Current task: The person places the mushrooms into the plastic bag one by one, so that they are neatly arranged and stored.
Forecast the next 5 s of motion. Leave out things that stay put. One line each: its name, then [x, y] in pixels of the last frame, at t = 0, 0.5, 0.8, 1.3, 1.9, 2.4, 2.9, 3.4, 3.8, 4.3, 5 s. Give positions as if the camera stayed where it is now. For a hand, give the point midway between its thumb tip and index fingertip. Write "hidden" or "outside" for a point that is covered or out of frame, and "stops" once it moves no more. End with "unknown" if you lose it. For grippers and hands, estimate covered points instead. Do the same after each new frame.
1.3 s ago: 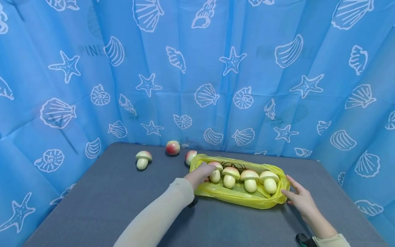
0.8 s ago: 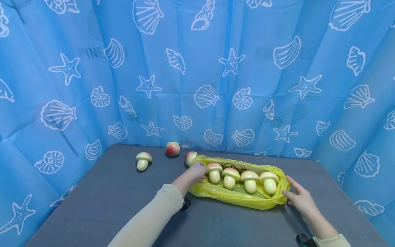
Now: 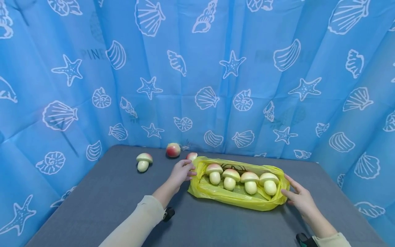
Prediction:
left hand: [196, 163] [188, 163] [182, 162] [175, 162] [161, 162] [146, 162] [144, 161] [139, 161] [139, 158] [144, 159] [145, 160]

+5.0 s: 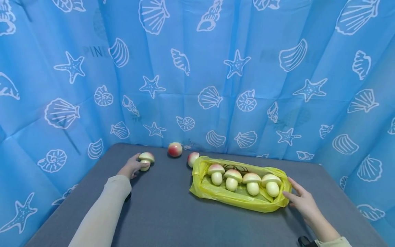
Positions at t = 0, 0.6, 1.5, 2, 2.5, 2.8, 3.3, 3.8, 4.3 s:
toy mushroom with pink-tinged cap: [146, 161] [144, 162] [155, 168] [165, 170] [180, 167] [193, 162] [210, 164] [210, 169] [211, 175]
left hand: [147, 159] [145, 161] [157, 167] [166, 169] [181, 167] [196, 163] [213, 161] [215, 167] [215, 173]

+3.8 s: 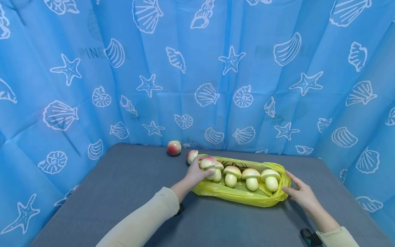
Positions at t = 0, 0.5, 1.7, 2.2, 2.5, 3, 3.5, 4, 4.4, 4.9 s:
toy mushroom with pink-tinged cap: [209, 166] [209, 172] [210, 176] stops
left hand: [213, 164] [213, 170] [212, 176] [209, 179] [207, 171] [191, 160] [181, 156] [177, 149] [175, 146] [177, 144]

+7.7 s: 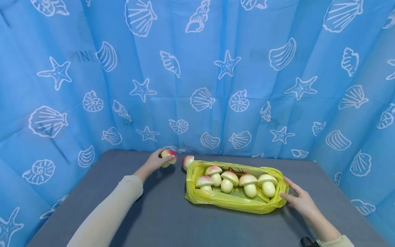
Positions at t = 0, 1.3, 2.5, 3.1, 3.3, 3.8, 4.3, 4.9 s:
toy mushroom with red cap: [169, 158] [176, 166] [204, 166] [216, 172] [217, 175] [220, 181] [223, 184] [223, 188]
left hand: [174, 153] [178, 157] [206, 159] [220, 165] [223, 167] [228, 174] [225, 182] [225, 176]

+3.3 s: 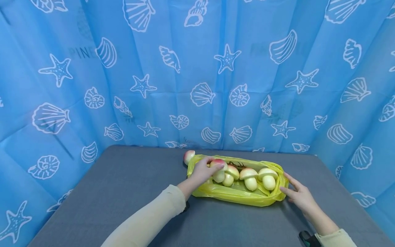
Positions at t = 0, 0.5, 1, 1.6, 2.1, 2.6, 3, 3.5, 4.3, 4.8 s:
toy mushroom with red cap: [218, 169] [220, 176] [224, 178] [224, 182] stops
left hand: [223, 162] [228, 169] [226, 176] [225, 171] [227, 183] [225, 181] [224, 178] [226, 180] [225, 178] [214, 160]

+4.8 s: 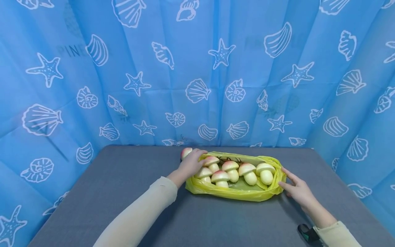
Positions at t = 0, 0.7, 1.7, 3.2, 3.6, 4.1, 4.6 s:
left hand: [211, 157] [214, 161] [233, 165] [245, 168] [250, 169] [248, 163] [221, 148]

